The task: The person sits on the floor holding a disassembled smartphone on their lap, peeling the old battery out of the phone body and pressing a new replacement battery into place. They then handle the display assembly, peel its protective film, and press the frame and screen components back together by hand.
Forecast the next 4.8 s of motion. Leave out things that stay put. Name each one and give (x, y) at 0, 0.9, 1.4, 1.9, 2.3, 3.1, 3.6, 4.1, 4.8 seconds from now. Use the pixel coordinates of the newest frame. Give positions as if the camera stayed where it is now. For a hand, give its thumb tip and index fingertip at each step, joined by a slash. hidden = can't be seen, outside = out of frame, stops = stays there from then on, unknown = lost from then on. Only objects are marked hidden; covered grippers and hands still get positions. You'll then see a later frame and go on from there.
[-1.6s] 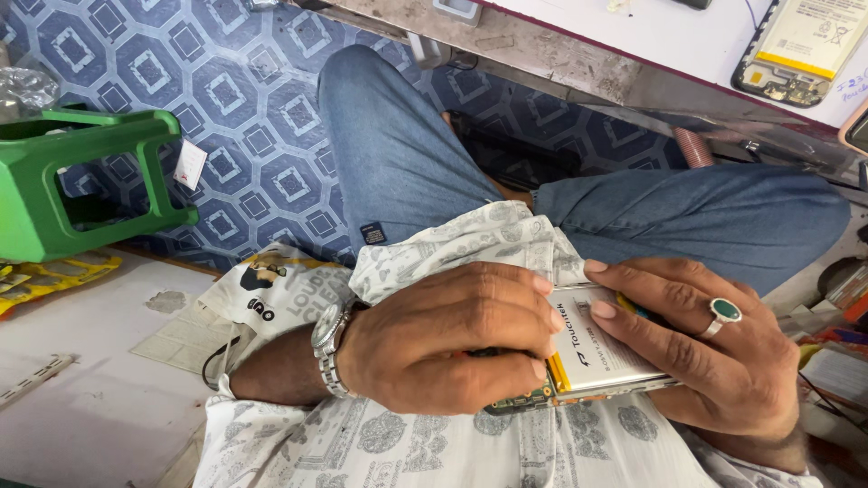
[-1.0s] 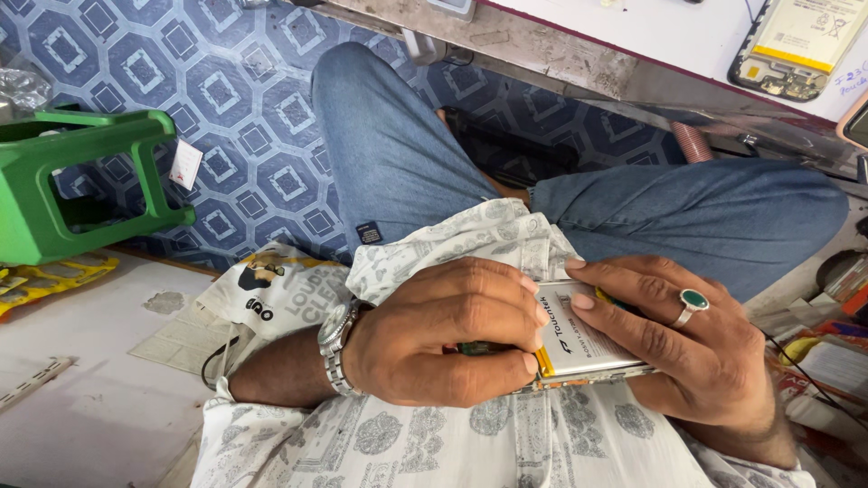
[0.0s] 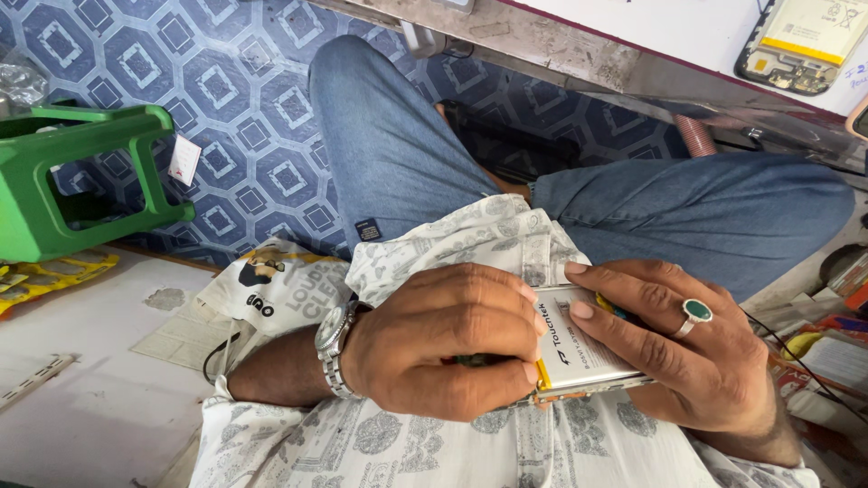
phone frame with green circuit board: (570, 342) (534, 308) (488, 317) (508, 346) (506, 343) (503, 338) (501, 335) stops
phone display panel with orange flex cable: hidden hidden (485, 332) (508, 353) (506, 348) (503, 344) stops
left hand: (528, 389)/(530, 377) (511, 317)/(501, 293) (463, 319)/(451, 295) (487, 356)/(479, 336) (492, 355)/(487, 337) (491, 354)/(486, 333) (492, 350)/(481, 327) (488, 346)/(480, 322) (493, 343)/(482, 319)
right hand: (596, 366)/(579, 296) (552, 333)/(538, 295) (534, 336)/(503, 321) (545, 346)/(526, 349) (540, 349)/(524, 352) (548, 359)/(526, 342) (545, 355)/(522, 340) (542, 350)/(520, 340) (542, 347)/(519, 339)

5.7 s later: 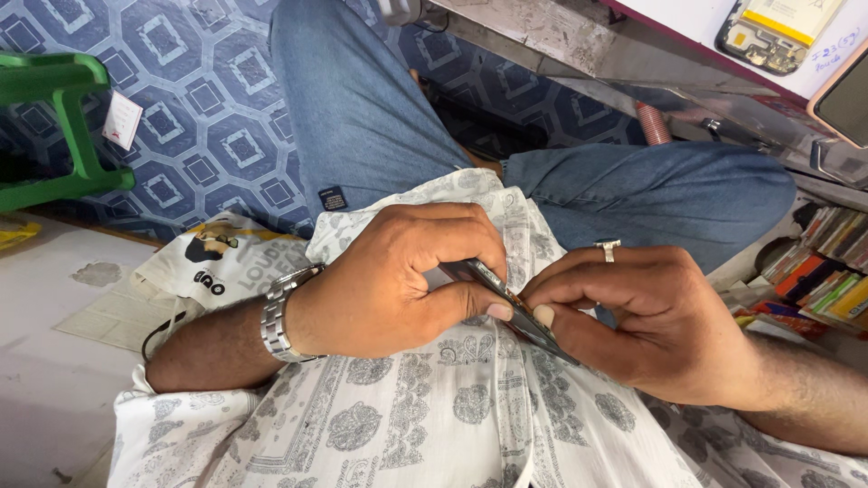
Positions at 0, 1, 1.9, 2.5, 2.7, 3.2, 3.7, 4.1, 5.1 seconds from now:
phone frame with green circuit board: (515, 300) (517, 296) (518, 294) (518, 293) (519, 293) (519, 292) (521, 292) (486, 304) (490, 311)
phone display panel with orange flex cable: (511, 312) (513, 309) (513, 308) (513, 307) (513, 307) (513, 305) (515, 305) (463, 316) (465, 324)
left hand: (505, 312)/(494, 284) (507, 308)/(497, 280) (509, 308)/(498, 278) (509, 308)/(498, 278) (509, 308)/(498, 277) (509, 305)/(498, 276) (510, 303)/(499, 273) (457, 317)/(442, 276) (455, 326)/(440, 296)
right hand: (559, 319)/(533, 310) (560, 317)/(535, 314) (560, 315)/(535, 311) (558, 313)/(534, 310) (558, 313)/(534, 313) (561, 313)/(534, 310) (563, 315)/(538, 308) (521, 312)/(507, 307) (530, 319)/(517, 311)

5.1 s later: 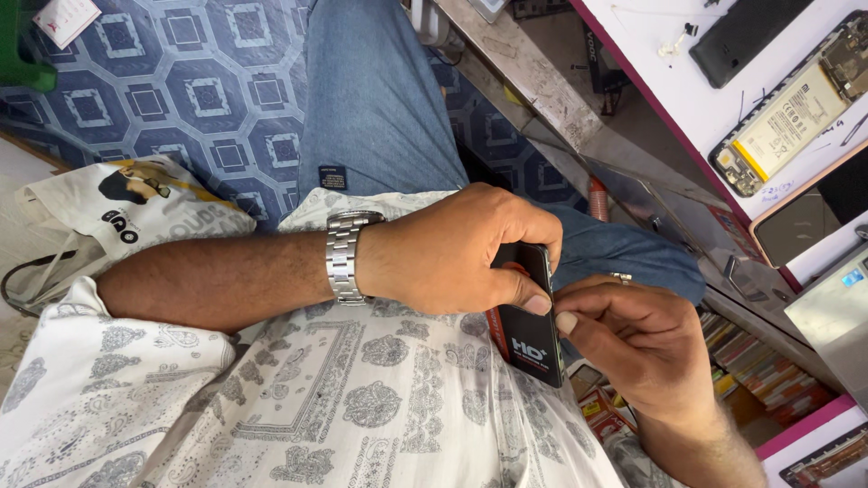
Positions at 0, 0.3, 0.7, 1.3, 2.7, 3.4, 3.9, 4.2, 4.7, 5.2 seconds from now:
phone frame with green circuit board: (553, 309) (555, 309) (555, 308) (555, 309) (575, 263) (617, 331) (626, 378) (618, 440) outside outside
white and yellow Touchtek battery: hidden hidden hidden hidden hidden (634, 334) (655, 384) (648, 447) outside outside
phone display panel with orange flex cable: (525, 316) (525, 316) (525, 315) (525, 315) (548, 273) hidden hidden hidden hidden hidden
left hand: (543, 313)/(531, 283) (543, 313)/(533, 281) (542, 310)/(530, 280) (545, 313)/(530, 279) (565, 266)/(549, 228) (537, 373)/(576, 362) (556, 424)/(618, 422) outside/(675, 408) outside/(567, 459) outside
right hand: (569, 326)/(560, 316) (569, 324)/(561, 315) (570, 322)/(560, 314) (571, 324)/(559, 313) (555, 316)/(555, 275) (622, 335)/(658, 306) (633, 374)/(661, 363) (623, 413)/(647, 416) (570, 464)/(587, 475) (515, 486)/outside

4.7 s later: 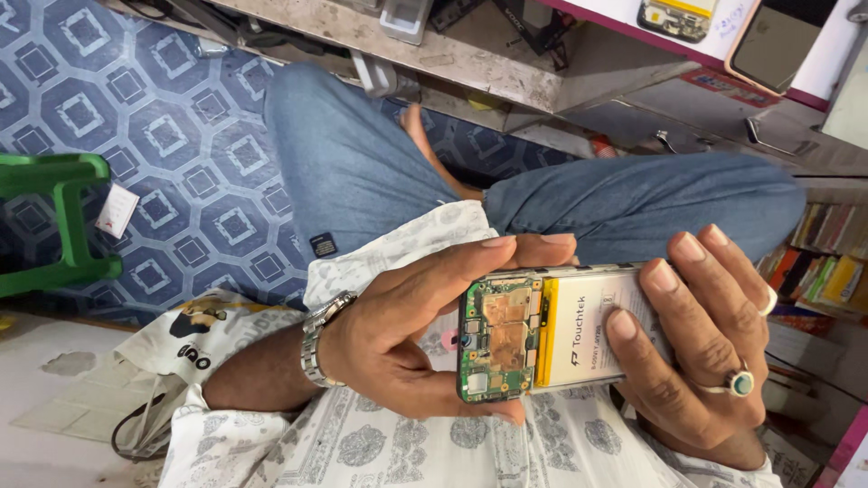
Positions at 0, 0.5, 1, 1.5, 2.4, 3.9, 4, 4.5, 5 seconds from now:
phone frame with green circuit board: (563, 332) (515, 392) (525, 398) (526, 322) (465, 167) (492, 137) (493, 137) (503, 136) (480, 126)
white and yellow Touchtek battery: (591, 329) (553, 370) (564, 376) (556, 313) (473, 198) (486, 186) (487, 186) (497, 208) outside
left hand: (511, 416)/(514, 236) (473, 482)/(438, 330) outside/(449, 333) (473, 426)/(447, 199) (480, 203)/(501, 121) (464, 83)/(535, 129) (467, 82)/(534, 128) (464, 77)/(535, 122) (432, 53)/(515, 76)
right hand: (599, 324)/(608, 313) (548, 366)/(558, 360) (541, 381)/(572, 370) (551, 335)/(575, 305) (509, 152)/(500, 129) (541, 131)/(535, 104) (539, 133)/(539, 108) (546, 184)/(567, 144) outside

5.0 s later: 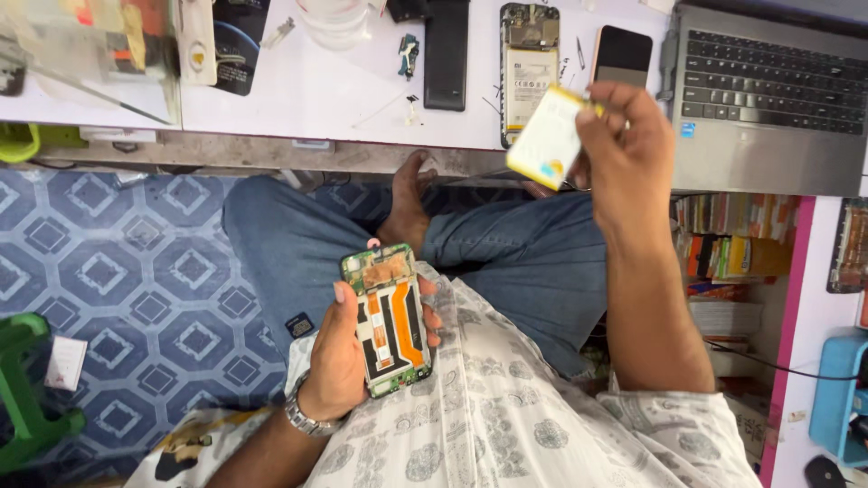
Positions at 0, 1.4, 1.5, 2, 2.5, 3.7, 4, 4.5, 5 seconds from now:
phone frame with green circuit board: (388, 320) (419, 297) (419, 298) (430, 282) (491, 288) (519, 60) (498, 68) stops
white and yellow Touchtek battery: (553, 137) (509, 106) (509, 106) (509, 106) (509, 106) hidden hidden hidden hidden
phone display panel with orange flex cable: hidden (343, 308) (340, 310) (353, 319) (349, 298) (326, 322) (334, 308) (435, 307) (521, 403)
left hand: (333, 285)/(406, 261) (342, 321)/(384, 262) (340, 320)/(383, 261) (326, 297)/(370, 251) (319, 281)/(357, 245) (320, 314)/(329, 278) (342, 261)/(354, 240) (437, 253)/(450, 243) (508, 235)/(495, 212)
right hand: (581, 113)/(587, 94) (394, 392)/(424, 282) (392, 400)/(422, 284) (396, 377)/(434, 283) (425, 404)/(490, 323) (485, 112)/(565, 81) (478, 282)/(490, 256) (460, 369)/(447, 348) (530, 446)/(512, 404)

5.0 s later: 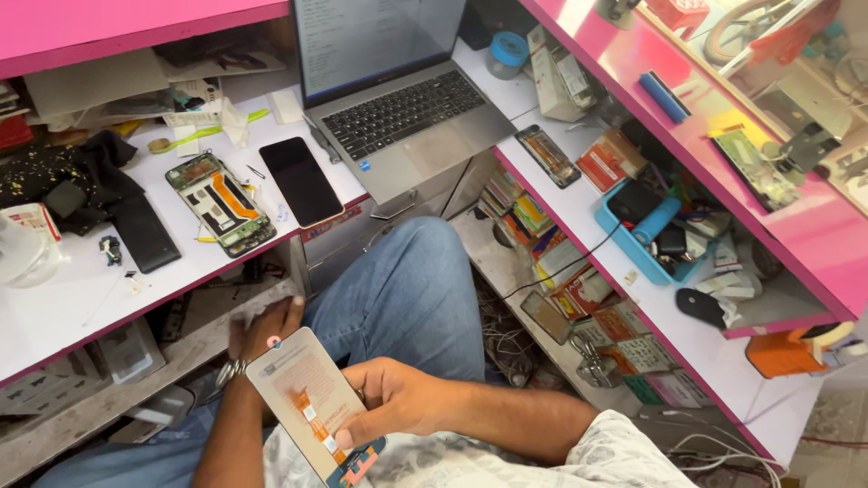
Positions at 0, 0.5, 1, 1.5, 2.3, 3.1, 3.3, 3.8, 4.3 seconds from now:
phone display panel with orange flex cable: (315, 409) (336, 335) (287, 296) (180, 274) (144, 247) (145, 251) (155, 267) (161, 285) (153, 292)
left hand: (299, 301)/(289, 294) (339, 355)/(325, 374) (258, 371)/(255, 378) (178, 413)/(141, 369) (140, 420)/(97, 399) (147, 430)/(105, 405) (145, 422)/(111, 404) (160, 407)/(123, 392) (154, 394)/(85, 365)
right hand: (345, 439)/(312, 417) (355, 369)/(336, 344) (309, 321)/(279, 299) (229, 310)/(195, 295) (204, 289)/(178, 269) (195, 290)/(167, 279) (207, 299)/(178, 289) (207, 307)/(179, 303) (213, 315)/(179, 310)

